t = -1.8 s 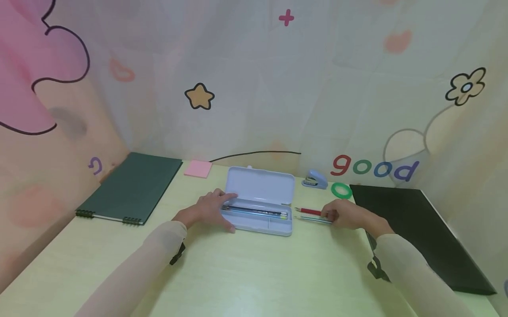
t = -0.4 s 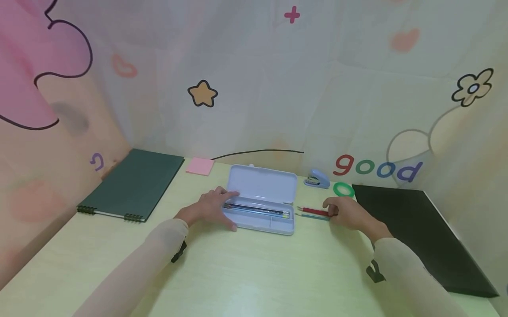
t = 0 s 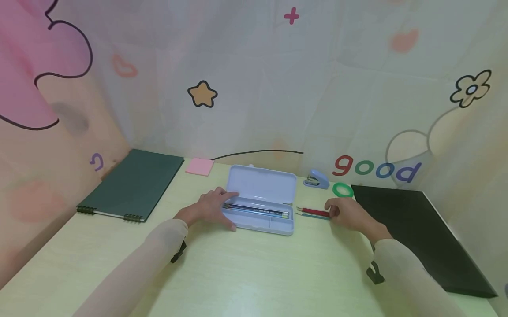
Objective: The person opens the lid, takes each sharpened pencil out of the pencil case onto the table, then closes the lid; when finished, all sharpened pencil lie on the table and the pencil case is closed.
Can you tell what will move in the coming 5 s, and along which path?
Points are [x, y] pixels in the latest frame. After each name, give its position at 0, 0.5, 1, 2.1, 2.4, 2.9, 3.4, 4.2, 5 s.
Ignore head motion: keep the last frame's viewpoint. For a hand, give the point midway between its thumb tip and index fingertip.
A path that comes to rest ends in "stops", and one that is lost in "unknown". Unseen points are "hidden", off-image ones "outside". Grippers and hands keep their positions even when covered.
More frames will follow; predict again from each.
teal green pencil: [327, 217] [327, 217] hidden [337, 217] stops
light blue pencil: [256, 211] [256, 211] [256, 211] [256, 211] [256, 211] [256, 210] [256, 208] [259, 206] [273, 210]
right hand: [325, 211] [325, 208] [300, 200] [258, 209] [254, 210] [257, 209] [260, 208] [265, 205] [275, 211]

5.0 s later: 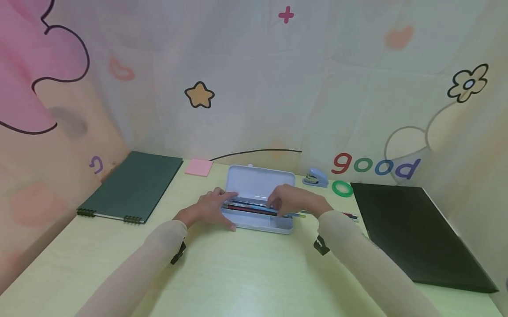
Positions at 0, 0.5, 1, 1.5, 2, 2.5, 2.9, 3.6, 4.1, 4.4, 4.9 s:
light blue pencil: [271, 209] [293, 209] [321, 212] [325, 218] [324, 218] [319, 221] [321, 220] [317, 215] [327, 217] stops
right hand: [274, 210] [289, 207] [312, 209] [322, 215] [324, 217] [322, 216] [325, 215] [326, 211] [324, 207] [308, 201] [280, 202]

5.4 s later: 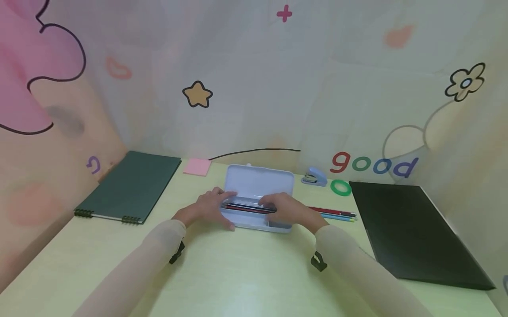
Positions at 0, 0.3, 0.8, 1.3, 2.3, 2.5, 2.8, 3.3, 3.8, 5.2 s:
dark red pencil with eraser: [255, 210] [255, 210] [254, 211] [254, 210] [276, 205] [287, 204] [302, 209] [320, 212] [327, 220] [326, 218]
right hand: [264, 208] [260, 207] [258, 210] [257, 208] [275, 205] [284, 204] [297, 207] [317, 211] [325, 218] [326, 214]

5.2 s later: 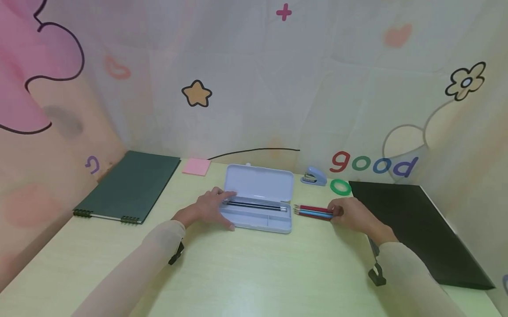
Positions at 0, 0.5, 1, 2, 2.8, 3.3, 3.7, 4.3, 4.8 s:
blue and black striped pencil: [256, 204] [256, 204] [256, 204] [256, 204] [255, 209] [256, 209] [273, 209] [292, 205] [312, 210]
right hand: [326, 213] [324, 211] [303, 200] [260, 208] [257, 208] [261, 208] [268, 206] [290, 203] [308, 208]

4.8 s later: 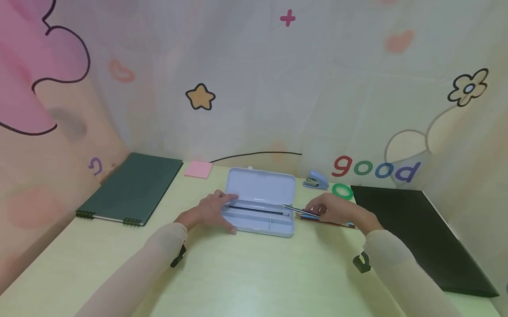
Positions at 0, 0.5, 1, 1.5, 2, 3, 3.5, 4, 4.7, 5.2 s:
blue and black striped pencil: [314, 214] [327, 221] [329, 225] [327, 225] [327, 224] [327, 224] [327, 224] [334, 227] stops
right hand: [310, 211] [325, 219] [327, 221] [325, 216] [325, 214] [322, 214] [322, 213] [310, 208] [271, 207] [260, 212]

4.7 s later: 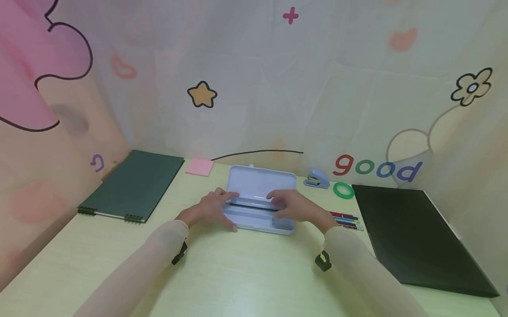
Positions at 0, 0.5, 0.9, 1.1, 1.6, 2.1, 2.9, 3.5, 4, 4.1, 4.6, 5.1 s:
black pencil with eraser: [260, 208] [260, 208] [258, 212] [258, 212] [259, 212] [266, 211] [293, 212] [309, 219] [324, 220] [329, 223] [333, 226] [332, 228]
right hand: [272, 205] [261, 210] [258, 211] [259, 211] [261, 211] [264, 208] [288, 209] [302, 213] [323, 218] [325, 220] [332, 224] [331, 224]

